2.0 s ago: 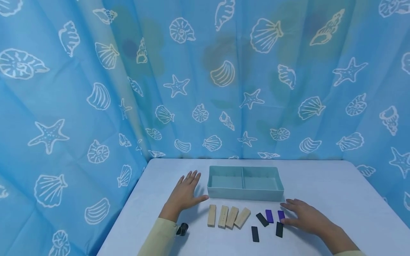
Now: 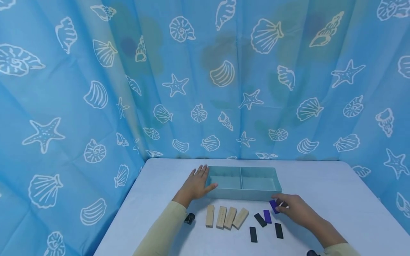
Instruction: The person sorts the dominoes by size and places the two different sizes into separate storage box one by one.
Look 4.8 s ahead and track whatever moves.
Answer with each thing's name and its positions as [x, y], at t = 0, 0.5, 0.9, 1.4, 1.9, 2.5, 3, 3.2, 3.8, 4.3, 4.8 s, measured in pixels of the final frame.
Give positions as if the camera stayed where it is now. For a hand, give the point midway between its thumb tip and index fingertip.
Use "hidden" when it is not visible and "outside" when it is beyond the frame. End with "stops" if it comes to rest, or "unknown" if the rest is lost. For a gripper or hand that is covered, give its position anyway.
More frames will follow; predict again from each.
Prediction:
purple domino: [274, 206] [265, 194] [259, 184] [256, 178] [251, 178] [247, 182] stops
right hand: [273, 201] [265, 187] [260, 179] [257, 173] [252, 174] [251, 178] [248, 181] [247, 182] [247, 179] [248, 178] [251, 176]

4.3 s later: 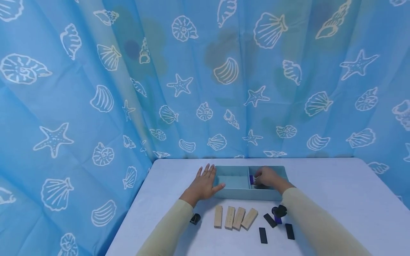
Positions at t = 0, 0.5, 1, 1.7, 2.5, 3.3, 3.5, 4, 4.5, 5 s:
right hand: [255, 178] [259, 175] [266, 180] [279, 195] [279, 207] [278, 212] stops

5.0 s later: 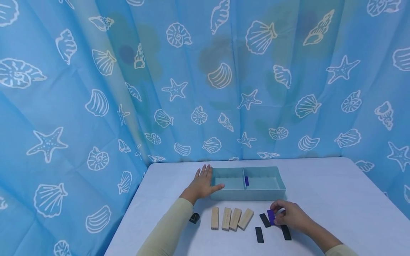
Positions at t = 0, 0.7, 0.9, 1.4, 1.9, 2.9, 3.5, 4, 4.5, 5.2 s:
purple domino: [272, 217] [273, 210] [273, 207] [271, 197] [263, 184] [254, 179] [253, 181] stops
right hand: [273, 212] [274, 203] [275, 200] [271, 192] [265, 178] [257, 174] [257, 176] [256, 176] [256, 180] [255, 181]

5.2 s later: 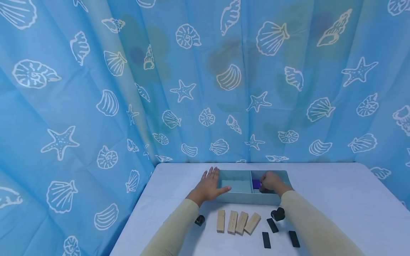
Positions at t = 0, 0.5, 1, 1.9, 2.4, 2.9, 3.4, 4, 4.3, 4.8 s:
right hand: [262, 185] [266, 183] [271, 181] [272, 196] [273, 209] [272, 215] stops

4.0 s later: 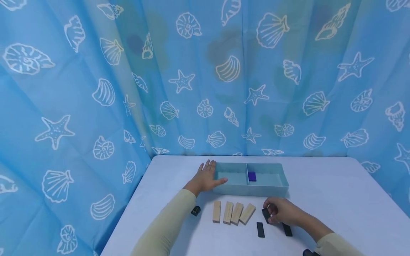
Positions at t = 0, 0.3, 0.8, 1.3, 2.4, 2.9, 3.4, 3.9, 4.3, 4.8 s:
black domino: [267, 215] [266, 215] [266, 214] [266, 200] [265, 175] [264, 171] [262, 174] [260, 178] stops
right hand: [266, 212] [266, 212] [266, 209] [267, 194] [267, 172] [266, 168] [265, 170] [264, 175] stops

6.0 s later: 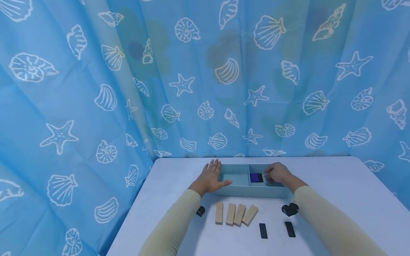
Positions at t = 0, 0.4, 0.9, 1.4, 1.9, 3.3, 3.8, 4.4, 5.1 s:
black domino: [290, 229] [290, 229] [290, 229] [290, 229] [290, 229] [289, 228] [284, 223] [280, 210] [277, 185]
right hand: [266, 172] [269, 172] [274, 175] [280, 190] [283, 207] [284, 225] [279, 217] [278, 205] [275, 182]

